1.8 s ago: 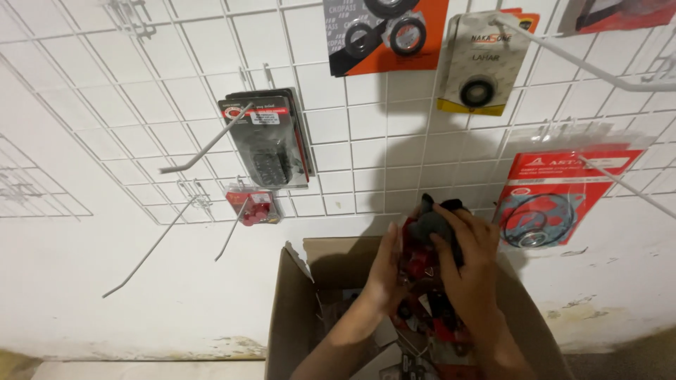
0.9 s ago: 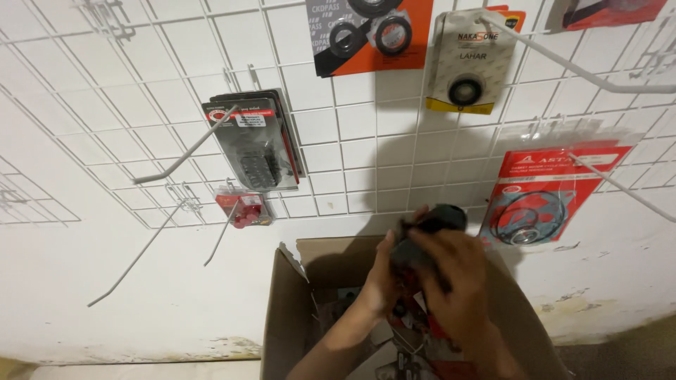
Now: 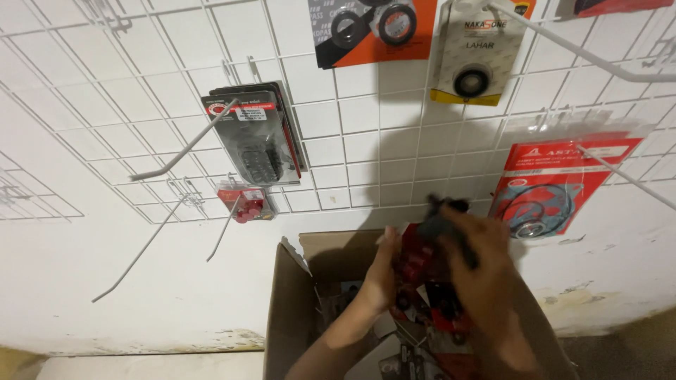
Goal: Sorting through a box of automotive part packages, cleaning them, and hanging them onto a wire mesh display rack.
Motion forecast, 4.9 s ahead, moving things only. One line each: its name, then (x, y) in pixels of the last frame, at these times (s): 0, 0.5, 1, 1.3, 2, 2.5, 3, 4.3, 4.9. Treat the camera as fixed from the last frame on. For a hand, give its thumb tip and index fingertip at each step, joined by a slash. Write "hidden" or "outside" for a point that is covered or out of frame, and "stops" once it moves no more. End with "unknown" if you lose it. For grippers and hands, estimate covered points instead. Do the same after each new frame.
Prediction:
dark gray cleaning cloth: (447, 226) (463, 224) (447, 238) (460, 230) (467, 228) (446, 240) (446, 240) (432, 256) (453, 244)
left hand: (387, 228)/(432, 243) (399, 234)/(439, 238) (412, 242)/(431, 243) (411, 246)/(436, 232) (407, 247)/(437, 245) (415, 249)/(430, 248) (417, 246)/(434, 248) (383, 227)/(429, 218) (405, 236)/(430, 228)
right hand: (445, 245)/(447, 212) (462, 235)/(466, 205) (441, 255)/(444, 223) (453, 247)/(460, 215) (461, 245)/(465, 214) (443, 266)/(440, 233) (441, 267)/(440, 234) (421, 292)/(410, 265) (451, 264)/(446, 241)

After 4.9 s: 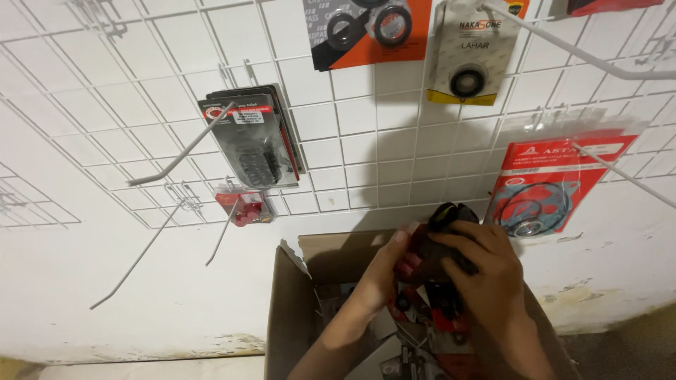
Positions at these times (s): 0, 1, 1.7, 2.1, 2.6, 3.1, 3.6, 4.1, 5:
red blister pack of parts: (413, 253) (416, 248) (424, 252) (429, 249) (425, 253) (397, 227) (401, 228) (385, 226) (414, 233)
dark gray cleaning cloth: (447, 241) (436, 259) (450, 249) (462, 237) (462, 236) (430, 259) (436, 258) (410, 270) (433, 271)
left hand: (399, 234)/(424, 226) (410, 236)/(441, 226) (426, 256)/(441, 233) (421, 251)/(439, 227) (411, 245)/(432, 251) (364, 222)/(404, 210) (369, 227)/(407, 215) (359, 234)/(388, 201) (414, 254)/(419, 210)
right hand: (445, 261)/(439, 238) (430, 285)/(427, 256) (447, 275)/(448, 233) (462, 255)/(460, 219) (461, 257)/(461, 221) (427, 271)/(425, 243) (428, 270)/(428, 244) (409, 288)/(415, 263) (425, 276)/(425, 249)

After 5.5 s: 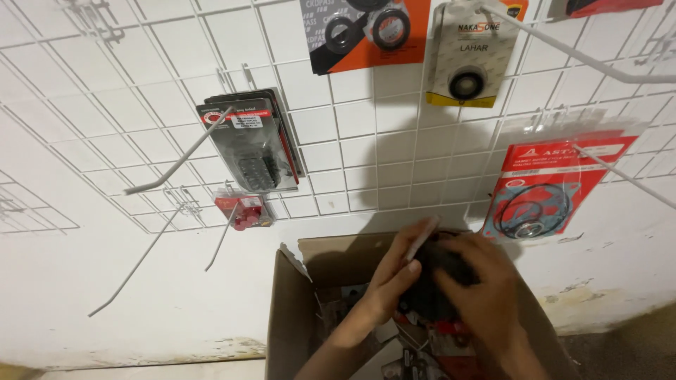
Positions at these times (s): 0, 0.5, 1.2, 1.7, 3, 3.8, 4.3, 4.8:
red blister pack of parts: (420, 243) (423, 243) (415, 239) (426, 245) (423, 248) (426, 273) (430, 273) (425, 269)
dark gray cleaning cloth: (439, 274) (436, 277) (424, 280) (449, 270) (445, 277) (455, 271) (460, 269) (452, 266)
left hand: (419, 266)/(435, 224) (422, 265)/(430, 222) (410, 252)/(426, 217) (421, 265)/(437, 229) (426, 267)/(438, 229) (408, 253)/(454, 247) (414, 258)/(446, 241) (423, 269)/(445, 237)
right hand: (441, 276)/(442, 248) (428, 298)/(426, 267) (418, 297)/(412, 271) (453, 260)/(456, 235) (452, 268)/(450, 240) (457, 266)/(458, 241) (465, 259)/(464, 231) (443, 278)/(443, 249)

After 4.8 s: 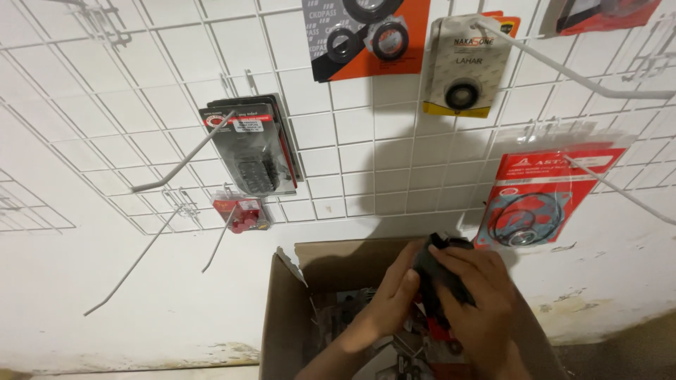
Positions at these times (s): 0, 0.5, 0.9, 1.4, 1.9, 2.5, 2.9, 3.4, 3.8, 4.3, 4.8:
red blister pack of parts: (416, 272) (412, 268) (409, 269) (384, 261) (402, 242) (396, 250) (428, 257) (410, 261) (394, 247) (386, 255) (394, 255)
dark gray cleaning cloth: (443, 270) (459, 269) (460, 272) (445, 284) (447, 288) (410, 305) (421, 292) (421, 281) (403, 299) (427, 281) (407, 298)
left hand: (414, 272)/(436, 241) (406, 259)/(411, 276) (413, 262)/(413, 258) (373, 250)/(386, 260) (385, 241)/(377, 231) (368, 253)/(395, 254) (405, 262)/(412, 236) (402, 242)/(410, 260) (389, 247)/(392, 221) (387, 246)/(389, 221) (389, 251)/(388, 225)
right hand: (435, 282)/(434, 253) (461, 255)/(467, 234) (463, 262)/(468, 240) (444, 285)/(433, 253) (446, 280)/(448, 247) (412, 309)/(402, 275) (409, 297)/(412, 272) (429, 271)/(430, 250) (404, 310)/(393, 283) (428, 283)/(424, 259) (411, 313)/(398, 289)

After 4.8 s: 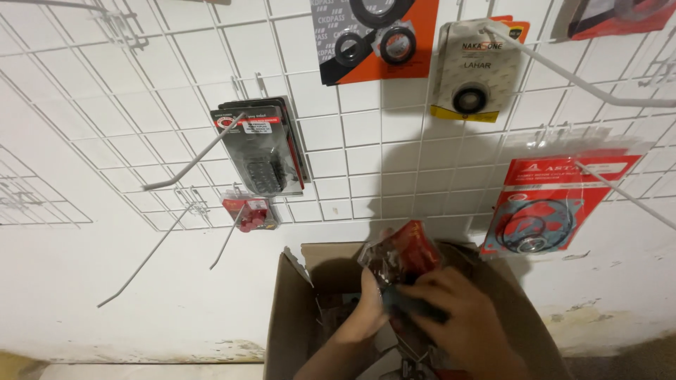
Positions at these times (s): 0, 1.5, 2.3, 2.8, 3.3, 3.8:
red blister pack of parts: (400, 259) (391, 263) (390, 258) (400, 254) (400, 247) (371, 238)
dark gray cleaning cloth: (412, 302) (444, 283) (428, 304) (425, 314) (426, 313) (433, 305)
left hand: (395, 255)/(395, 229) (381, 257)/(378, 234) (381, 257)/(377, 234) (388, 246)/(398, 243) (398, 251)/(395, 237) (368, 239)/(377, 206)
right hand: (415, 317)/(403, 292) (445, 292)/(438, 265) (420, 298)/(416, 276) (419, 300)/(417, 276) (419, 296)/(425, 274) (435, 292)/(435, 268)

